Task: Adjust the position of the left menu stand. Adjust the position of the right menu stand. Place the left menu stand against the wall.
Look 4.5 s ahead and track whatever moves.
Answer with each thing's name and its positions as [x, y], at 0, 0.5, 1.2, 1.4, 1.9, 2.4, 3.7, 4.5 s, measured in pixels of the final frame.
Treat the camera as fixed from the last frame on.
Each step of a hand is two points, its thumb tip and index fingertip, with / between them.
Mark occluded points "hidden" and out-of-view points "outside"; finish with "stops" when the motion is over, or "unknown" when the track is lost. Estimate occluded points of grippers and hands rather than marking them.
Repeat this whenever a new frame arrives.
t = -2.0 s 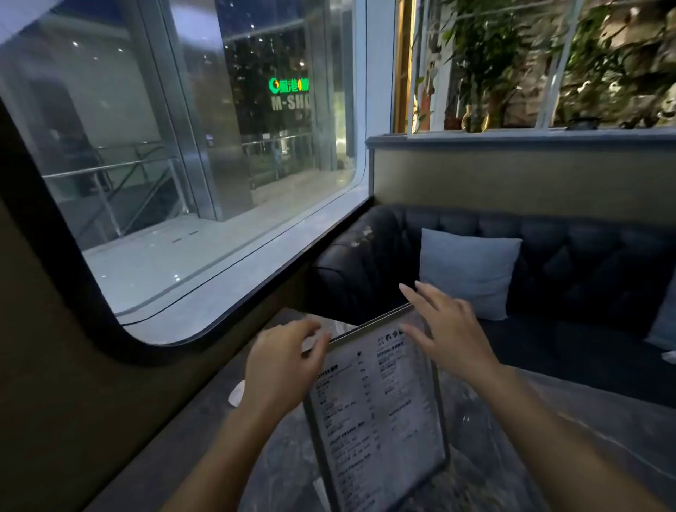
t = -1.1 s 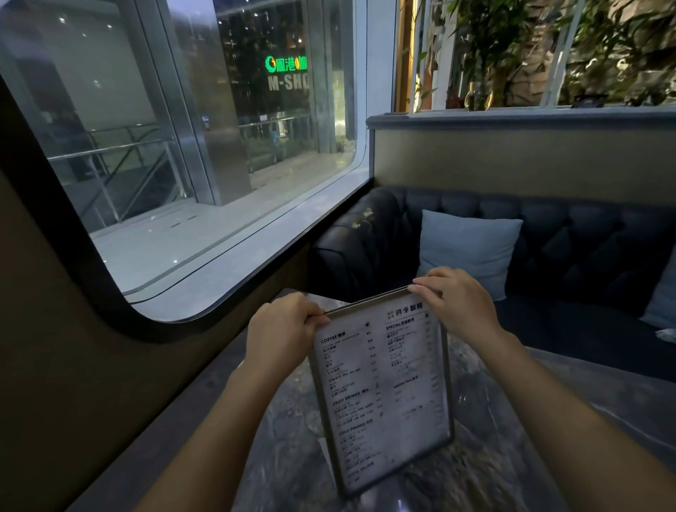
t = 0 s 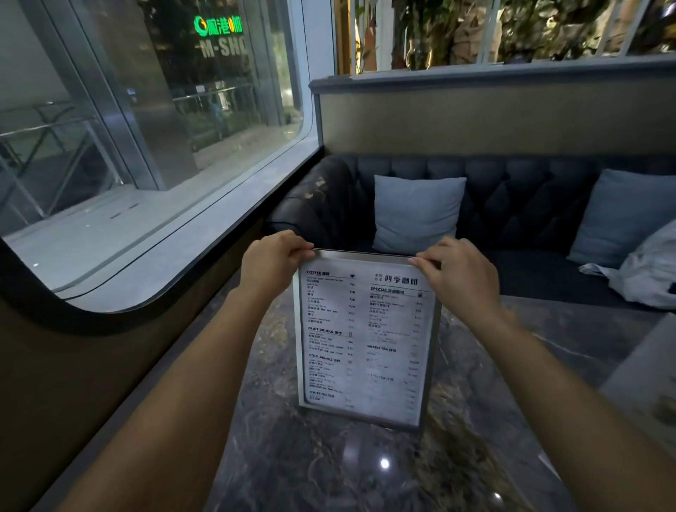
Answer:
clear acrylic drink picture menu stand: [644, 396] [644, 396] [644, 396] [644, 396] outside outside outside [673, 462]
left hand: [313, 248]/[313, 244] [339, 254]/[339, 218] [647, 295]/[639, 258] outside outside [666, 351]/outside outside [387, 276]/[377, 239]
right hand: [413, 254]/[417, 259] [438, 259]/[442, 244] outside outside outside outside outside [512, 273]/[525, 240]

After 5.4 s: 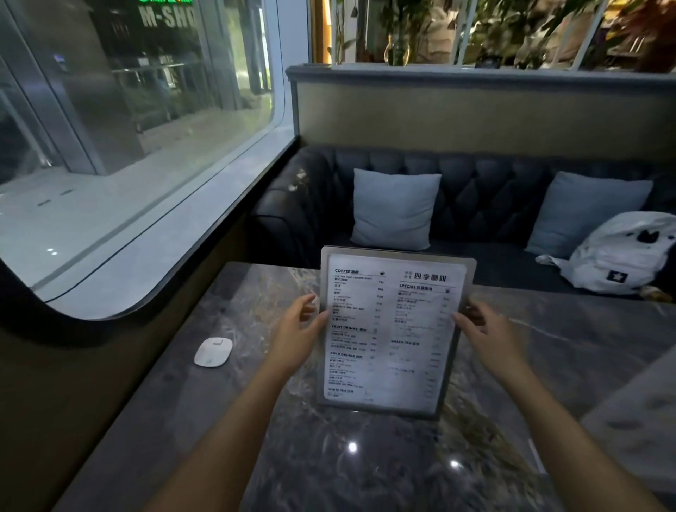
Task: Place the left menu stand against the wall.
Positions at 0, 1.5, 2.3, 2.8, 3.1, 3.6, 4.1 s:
framed text coffee menu stand: [389, 334] [141, 420] outside outside outside outside outside
left hand: [327, 309]/[318, 295] [36, 499]/[47, 492] outside outside outside outside outside
right hand: [451, 311]/[450, 300] [236, 359]/[227, 352] [145, 416]/[121, 415] [162, 398]/[152, 409] [189, 431]/[192, 424] [164, 458]/[176, 435] [184, 490]/[189, 452]

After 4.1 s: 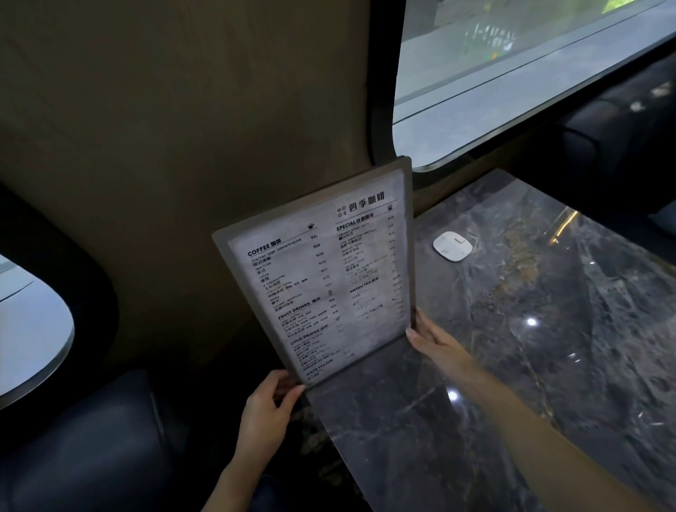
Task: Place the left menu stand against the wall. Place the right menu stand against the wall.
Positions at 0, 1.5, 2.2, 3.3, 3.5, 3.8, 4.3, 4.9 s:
framed text coffee menu stand: [330, 283] [287, 237] [281, 225] stops
left hand: [302, 387]/[301, 378] [273, 343]/[273, 347] [321, 340]/[310, 352] outside outside outside outside outside
right hand: [405, 334]/[411, 311] [357, 295]/[368, 266] [413, 329]/[427, 302] outside outside outside outside outside

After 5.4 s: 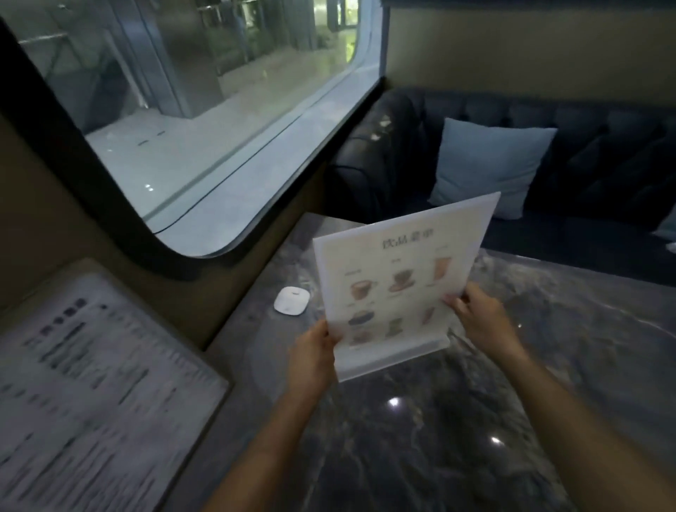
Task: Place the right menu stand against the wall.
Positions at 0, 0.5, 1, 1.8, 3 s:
clear acrylic drink picture menu stand: [399, 289] [298, 276] [264, 260] [239, 259] [209, 263]
left hand: [334, 334]/[346, 321] [252, 325]/[265, 311] [211, 333]/[222, 321] [199, 326]/[202, 315] [150, 291]/[143, 279]
right hand: [443, 294]/[449, 293] [340, 273]/[355, 279] [295, 243]/[299, 248] [259, 236]/[260, 239] [241, 240]/[249, 244]

